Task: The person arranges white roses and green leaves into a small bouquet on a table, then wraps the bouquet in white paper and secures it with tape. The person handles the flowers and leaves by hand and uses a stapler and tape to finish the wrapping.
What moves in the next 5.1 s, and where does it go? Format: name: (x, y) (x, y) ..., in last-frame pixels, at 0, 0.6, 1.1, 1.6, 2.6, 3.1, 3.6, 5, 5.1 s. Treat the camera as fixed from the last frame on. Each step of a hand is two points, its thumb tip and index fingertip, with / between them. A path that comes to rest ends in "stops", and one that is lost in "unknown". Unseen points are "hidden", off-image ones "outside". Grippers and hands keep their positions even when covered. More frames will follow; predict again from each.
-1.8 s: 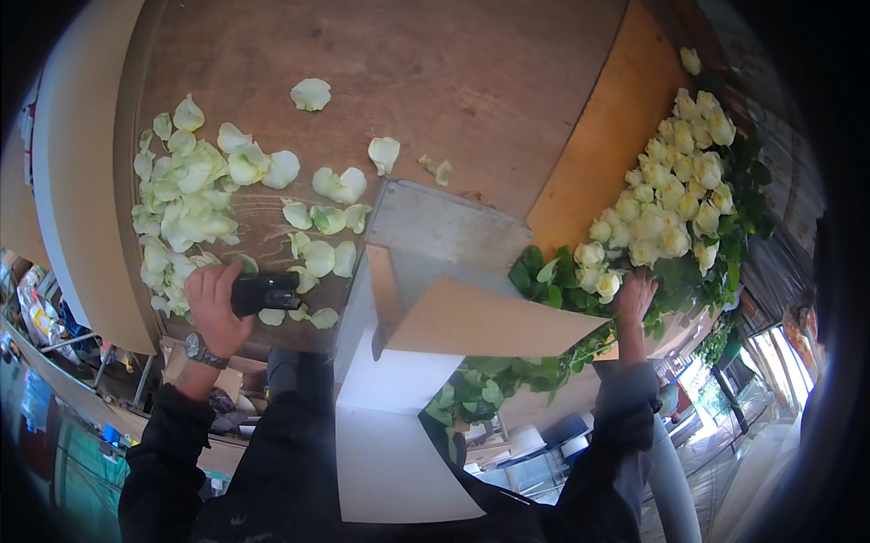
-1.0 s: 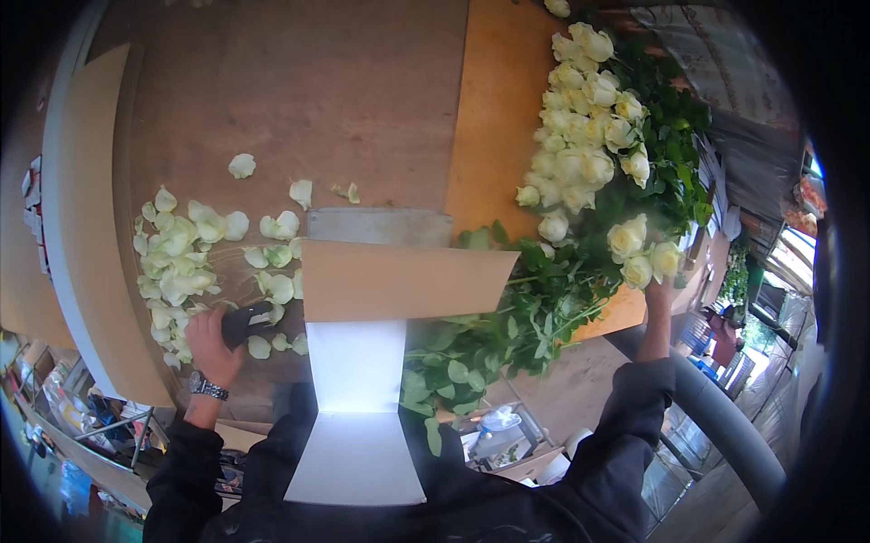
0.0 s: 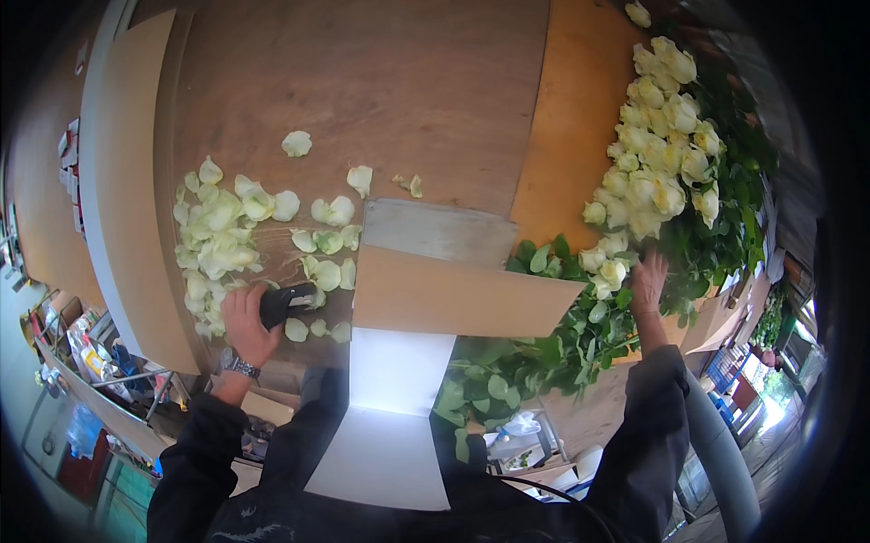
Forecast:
bunch of white roses: (608, 269) (697, 308) (701, 318) (725, 314) (742, 333) (730, 335) (728, 315) (732, 310) (735, 312)
black stapler: (287, 301) (283, 294) (288, 309) (295, 330) (295, 330) hidden hidden hidden hidden
left hand: (274, 319)/(265, 284) (264, 312)/(254, 264) (722, 246)/(688, 223) (742, 237)/(744, 283) (771, 262)/(771, 295) (763, 269)/(763, 289) (743, 305)/(746, 267) (750, 265)/(745, 274) (748, 265)/(742, 275)
right hand: (635, 270)/(633, 253) (702, 300)/(715, 287) (717, 320)/(722, 294) (749, 330)/(745, 285) (756, 358)/(763, 316) (718, 333)/(737, 323) (718, 324)/(739, 306) (754, 326)/(764, 302) (751, 322)/(765, 311)

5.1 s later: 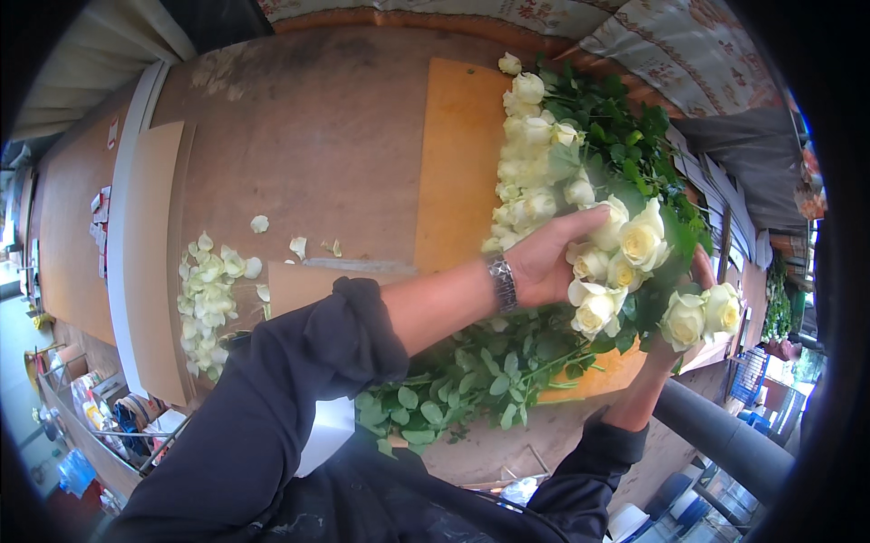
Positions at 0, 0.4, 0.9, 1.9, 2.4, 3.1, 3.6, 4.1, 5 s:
bunch of white roses: (642, 271) (637, 279) (656, 292) (654, 303) (613, 293) (601, 281) (579, 285) (586, 287) (589, 291)
left hand: (606, 209)/(627, 230) (615, 208)/(648, 245) (624, 204)/(653, 260) (625, 203)/(645, 247) (596, 198)/(629, 228) (593, 193)/(625, 219) (579, 189)/(616, 216) (567, 193)/(597, 214) (582, 176)/(603, 213)
right hand: (681, 278)/(694, 258) (627, 301)/(643, 278) (644, 310)/(664, 291) (642, 310)/(659, 290) (645, 311)/(643, 275) (603, 288)/(621, 269) (598, 297)/(620, 281) (608, 294)/(628, 280) (631, 308)/(616, 289)

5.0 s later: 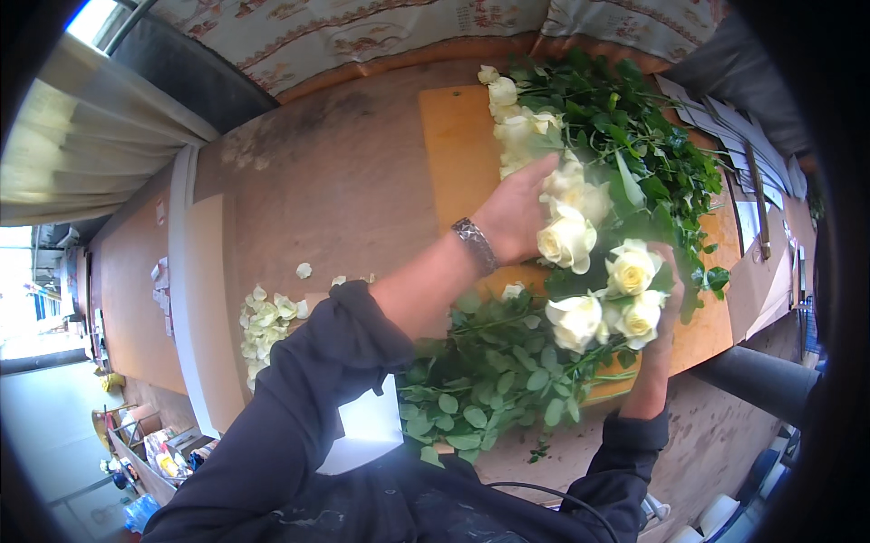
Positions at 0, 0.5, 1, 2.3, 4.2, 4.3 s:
bunch of white roses: (602, 265) (632, 267) (636, 279) (660, 278) (789, 323) (789, 319)
left hand: (553, 154)/(592, 182) (618, 205)/(615, 216) (543, 260)/(546, 258) (612, 285)/(627, 295) (547, 271)/(563, 241) (545, 269)/(562, 240)
right hand: (652, 271)/(636, 257) (673, 272)/(679, 243) (695, 282)/(700, 262) (694, 310)/(698, 297) unknown

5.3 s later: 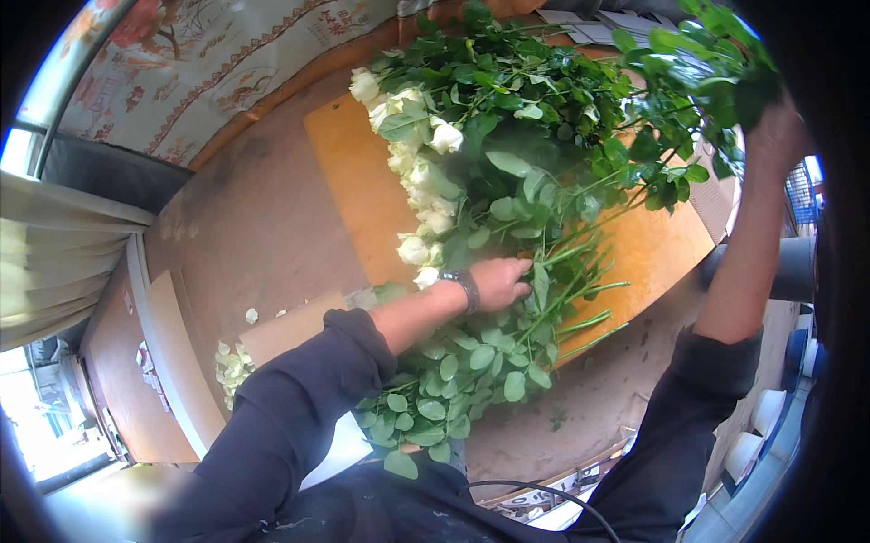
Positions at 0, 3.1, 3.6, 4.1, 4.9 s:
bunch of white roses: (720, 81) hidden hidden hidden (404, 406)
left hand: (526, 289)/(527, 264) (489, 225)/(491, 202) (477, 213)/(482, 185) (481, 217)/(478, 191) (242, 349)/(247, 301)

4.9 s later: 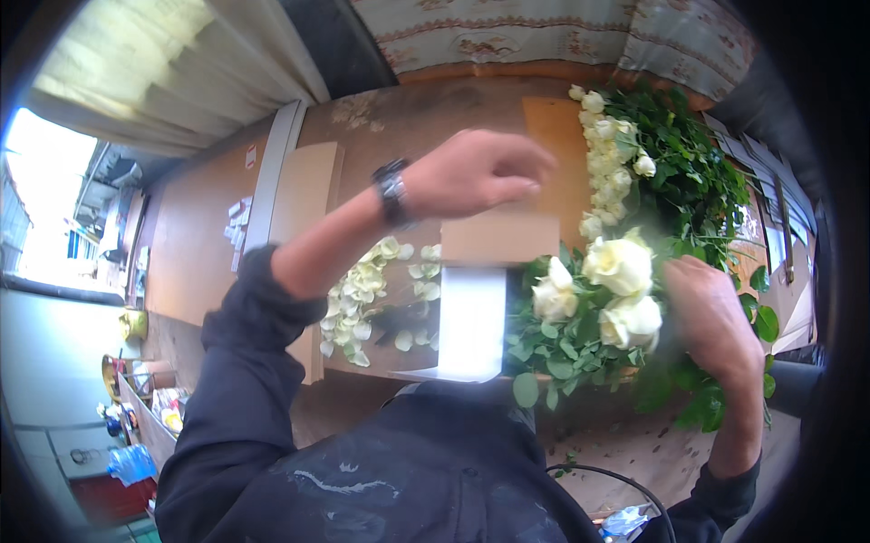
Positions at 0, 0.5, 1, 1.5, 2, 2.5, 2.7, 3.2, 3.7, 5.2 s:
bunch of white roses: (618, 296) (500, 308) (498, 305) (517, 309) (498, 318) (504, 318) (508, 314) (518, 313) (500, 316) (500, 314)
left hand: (532, 194)/(546, 167) (436, 358)/(441, 341) (468, 362)/(481, 317) (496, 342)/(500, 314) (467, 352)/(480, 316) (479, 338)/(483, 316) (460, 311)/(466, 288) (467, 345)/(474, 303) (469, 368)/(476, 351) (471, 365)/(478, 349)
right hand: (677, 299)/(675, 290) (519, 351)/(512, 306) (537, 339)/(532, 298) (546, 336)/(541, 311) (524, 340)/(518, 325) (546, 349)/(542, 324) (549, 344)/(538, 307) (569, 305)/(576, 287) (561, 322)/(565, 298) (530, 332)/(526, 312)

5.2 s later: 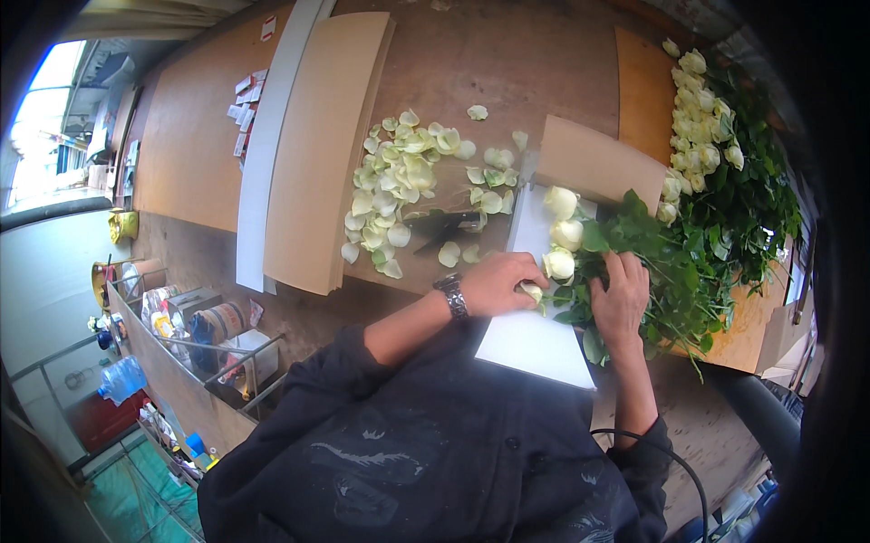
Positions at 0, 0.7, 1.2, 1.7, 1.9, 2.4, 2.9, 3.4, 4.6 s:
bunch of white roses: (574, 251) (572, 255) (582, 264) (577, 268) (575, 263) (572, 265) (573, 266) (570, 269) (565, 263)
left hand: (533, 303)/(542, 284) (533, 292)/(538, 274) (532, 294)/(540, 276) (533, 284)/(543, 270) (536, 265)/(545, 255) (527, 296)/(543, 267) (532, 297)/(544, 276) (538, 299)/(547, 278) (540, 284)/(552, 247)
right hand: (599, 279)/(603, 257) (604, 276)/(609, 239) (640, 250)/(639, 214) (596, 325)/(594, 310) (581, 309)/(587, 304) (589, 316)/(593, 318) (603, 294)/(604, 273) (599, 271)/(585, 237) (587, 249)/(584, 229)

